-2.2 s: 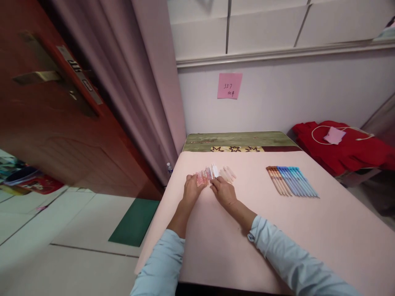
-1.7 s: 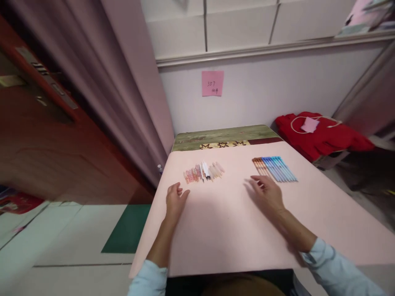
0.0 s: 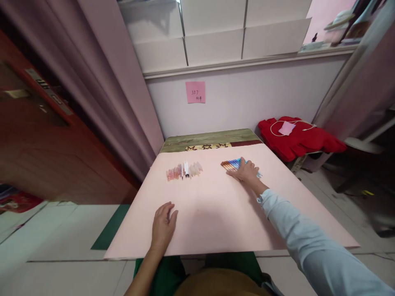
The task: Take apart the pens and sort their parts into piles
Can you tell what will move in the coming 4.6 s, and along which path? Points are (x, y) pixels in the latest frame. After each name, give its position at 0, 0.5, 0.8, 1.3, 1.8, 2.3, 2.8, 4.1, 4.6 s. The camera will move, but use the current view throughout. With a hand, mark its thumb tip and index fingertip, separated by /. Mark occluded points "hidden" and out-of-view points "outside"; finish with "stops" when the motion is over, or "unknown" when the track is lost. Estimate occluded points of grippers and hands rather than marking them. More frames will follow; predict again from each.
bunch of blue and orange pens: (235, 166) (227, 170) (222, 177) (217, 184) (218, 193) (214, 197) stops
pile of blue and brown pen caps: hidden hidden hidden hidden hidden hidden (189, 194) (201, 181) (201, 181)
left hand: (176, 211)/(175, 207) (175, 213)/(174, 207) (174, 213)/(173, 207) (204, 195)/(199, 183) (214, 202)/(217, 186) (193, 197)/(199, 191) (189, 205)/(186, 189) (194, 188)/(191, 181) (193, 199)/(197, 193)
right hand: (228, 171)/(243, 159) (224, 179)/(235, 160) (220, 185)/(228, 166) (216, 193)/(221, 177) (213, 204)/(215, 182) (214, 183)/(215, 174) (205, 186)/(205, 184) (212, 182)/(214, 177) (219, 209)/(222, 187)

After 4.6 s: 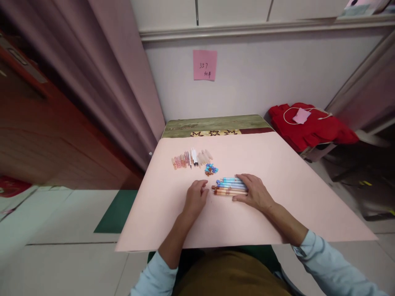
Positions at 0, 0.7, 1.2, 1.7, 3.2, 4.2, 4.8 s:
left hand: (206, 190)/(209, 184) (214, 183)/(218, 184) (216, 176)/(217, 174) (205, 190)/(204, 187) (194, 187)/(196, 182) (195, 184)/(195, 185) (195, 182)/(195, 184)
right hand: (234, 200)/(236, 177) (233, 198)/(235, 179) (233, 198)/(235, 176) (230, 198)/(232, 178) (201, 193)/(201, 199) (202, 191)/(203, 199) (201, 194)/(206, 195)

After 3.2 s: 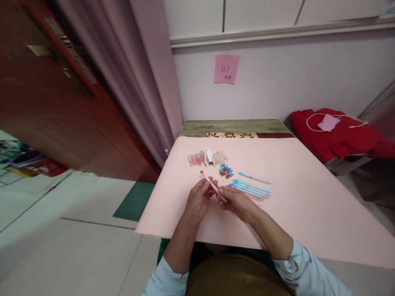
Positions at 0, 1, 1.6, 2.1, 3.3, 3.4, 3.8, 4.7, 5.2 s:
peach pen barrel: (214, 187) (214, 186) (219, 189) (220, 190) (240, 188) (237, 190) (227, 181) (219, 180) (215, 183)
peach pen top with brown tip: hidden hidden hidden (201, 174) (205, 175) (206, 175) (208, 178) (202, 175) (193, 175)
left hand: (210, 182)/(212, 178) (210, 180)/(210, 181) (210, 178)/(210, 180) (207, 178)/(206, 177) (208, 180)/(205, 175) (210, 181)/(208, 176) (211, 183)/(210, 180) (206, 180)/(203, 177) (197, 177)/(195, 174)
right hand: (217, 189)/(217, 194) (217, 187)/(218, 196) (217, 190)/(220, 192) (222, 192)/(223, 192) (233, 188)/(235, 187) (229, 189)/(232, 191) (223, 181)/(222, 177) (221, 182)/(219, 178) (221, 186)/(216, 179)

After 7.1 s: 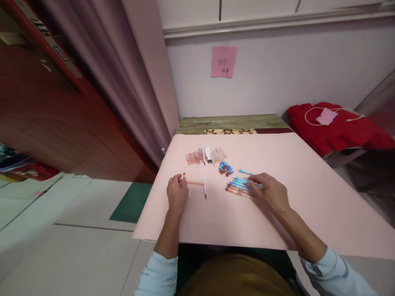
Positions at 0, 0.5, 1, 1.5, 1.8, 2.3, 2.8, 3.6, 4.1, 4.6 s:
peach pen top with brown tip: (184, 177) (186, 178) (197, 182) (190, 171) (186, 165) (187, 165) (197, 159) stops
light blue pen barrel: hidden hidden hidden (234, 168) (223, 163) (219, 165) (214, 168) (211, 172) (215, 175) (217, 171)
left hand: (184, 179)/(183, 176) (188, 183)/(186, 178) (190, 183)/(188, 180) (201, 172)/(201, 170) (179, 170)/(182, 168) (184, 174)/(185, 172) (185, 167)/(185, 165) (210, 169)/(212, 163) (214, 167)/(215, 167) (215, 166)/(216, 163)
right hand: (250, 182)/(249, 181) (257, 184)/(255, 183) (256, 184)/(254, 186) (240, 170)/(238, 175) (219, 165)/(219, 166) (221, 163)/(214, 166) (217, 167)/(211, 169) (217, 171)/(213, 179) (216, 172)/(212, 182) (221, 170)/(219, 181)

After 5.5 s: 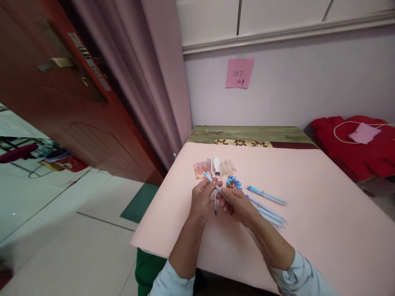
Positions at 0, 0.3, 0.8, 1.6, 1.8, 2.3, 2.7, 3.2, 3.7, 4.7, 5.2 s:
light blue pen barrel: (220, 191) (220, 190) (220, 190) (217, 189) (221, 191) (228, 191) (232, 185) (205, 192) stops
light blue pen top: hidden hidden hidden hidden hidden (203, 179) (199, 180) (195, 182) (191, 184) hidden hidden
light blue pen barrel: (267, 195) (267, 195) (267, 195) (267, 195) (267, 195) (267, 195) (267, 195) (267, 195) (261, 193) (213, 183) (206, 188)
left hand: (217, 180)/(217, 180) (218, 180)/(217, 180) (218, 180)/(216, 180) (213, 179)/(200, 170) (212, 178)/(200, 170) (208, 184)/(203, 173) (205, 185)/(199, 173) (195, 181)/(195, 174) (186, 181)/(189, 177) (197, 182)/(200, 177) (205, 182)/(210, 179)
right hand: (221, 188)/(218, 199) (218, 193)/(222, 196) (220, 192)/(223, 196) (220, 191)/(220, 199) (221, 195)/(225, 195) (227, 193)/(229, 191) (230, 187)/(231, 185) (221, 192)/(212, 182) (275, 191)/(274, 190) (220, 184)/(216, 191) (209, 188)/(207, 198)

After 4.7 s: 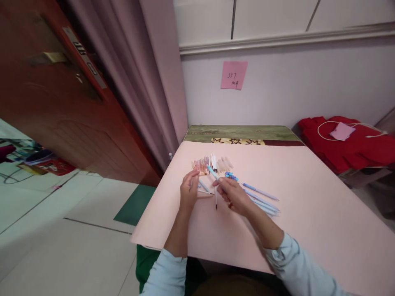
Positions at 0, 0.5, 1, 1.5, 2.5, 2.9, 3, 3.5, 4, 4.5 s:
light blue pen barrel: (214, 176) (207, 179) (208, 176) (211, 178) (212, 181) (214, 184) (216, 185) (223, 181) (218, 179) (211, 180)
left hand: (197, 178)/(199, 174) (206, 177)/(209, 174) (209, 175)/(208, 175) (209, 178)/(215, 177) (208, 176)/(199, 167) (203, 175)/(195, 166) (203, 175)/(195, 167) (204, 177)/(198, 167) (204, 178)/(201, 175) (203, 178)/(201, 175)
right hand: (219, 178)/(216, 186) (210, 182)/(207, 193) (210, 185)/(208, 188) (214, 181)/(212, 190) (213, 181)/(210, 193) (212, 189)/(216, 190) (215, 189)/(218, 190) (226, 185)/(225, 184) (221, 182)/(220, 182) (215, 182)/(214, 180)

